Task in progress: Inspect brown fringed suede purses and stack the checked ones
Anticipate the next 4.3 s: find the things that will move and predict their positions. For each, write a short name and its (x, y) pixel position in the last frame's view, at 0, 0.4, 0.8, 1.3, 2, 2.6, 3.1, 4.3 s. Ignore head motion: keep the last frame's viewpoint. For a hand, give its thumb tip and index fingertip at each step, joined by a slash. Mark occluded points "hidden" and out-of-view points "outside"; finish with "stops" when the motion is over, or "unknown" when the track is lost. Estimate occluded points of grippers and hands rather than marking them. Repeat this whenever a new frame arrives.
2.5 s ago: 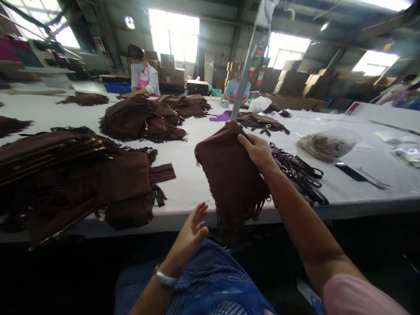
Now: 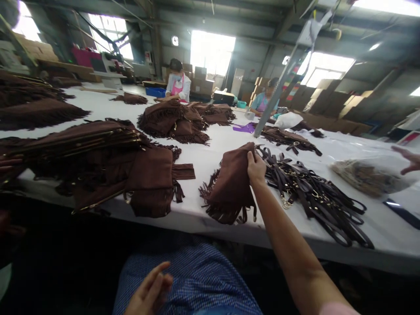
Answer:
brown fringed suede purse: (232, 179) (227, 180) (222, 205) (222, 200) (203, 202) (207, 200) (212, 198) (218, 192)
right hand: (251, 151)/(246, 155) (261, 157)/(255, 155) (242, 185)/(243, 182) (242, 183)/(244, 181) (212, 200)/(210, 197) (219, 194)/(218, 192) (220, 192)/(223, 187) (225, 188)/(229, 182)

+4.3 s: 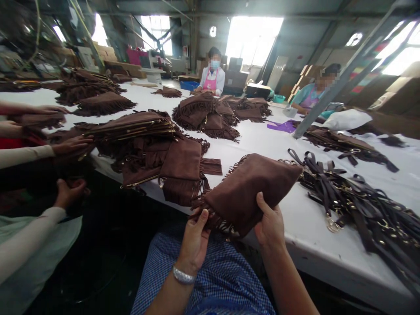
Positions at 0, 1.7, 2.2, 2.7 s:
brown fringed suede purse: (249, 193) (269, 183) (268, 196) (307, 194)
left hand: (207, 209)/(207, 205) (226, 229)/(223, 209) (236, 216)/(236, 217) unknown
right hand: (258, 191)/(261, 185) (285, 183)/(287, 177) (309, 192)/(304, 186) (340, 198)/(338, 193)

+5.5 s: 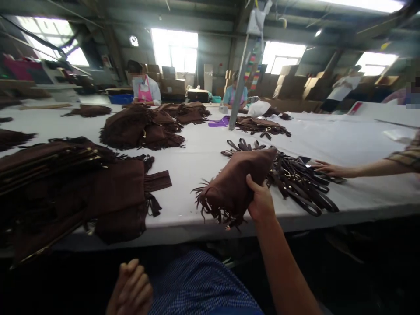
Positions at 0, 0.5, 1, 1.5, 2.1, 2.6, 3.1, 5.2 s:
brown fringed suede purse: (236, 184) (216, 196) (211, 193) (199, 202) (195, 197) (206, 187) (198, 194) (286, 180)
right hand: (243, 176)/(248, 168) (227, 184)/(231, 175) (224, 182)/(227, 173) (212, 192)/(217, 180) (211, 187)/(216, 175) (209, 193)/(216, 180) (208, 188)/(213, 179) (292, 173)/(294, 171)

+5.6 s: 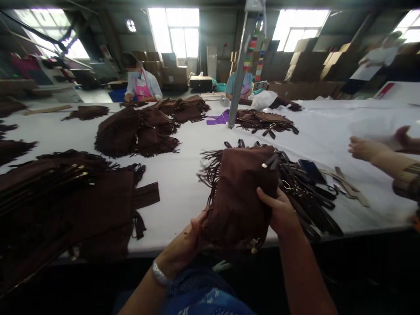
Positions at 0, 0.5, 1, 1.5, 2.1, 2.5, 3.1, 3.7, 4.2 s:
brown fringed suede purse: (241, 194) (241, 204) (265, 188) (240, 189) (209, 192) (200, 196) (207, 189) (211, 206) (211, 201)
right hand: (257, 189)/(257, 178) (260, 195)/(258, 187) (280, 180)/(281, 175) (253, 188)/(257, 177) (224, 185)/(234, 173) (215, 186)/(225, 177) (221, 180)/(230, 170) (238, 192)/(245, 181) (234, 188)/(241, 179)

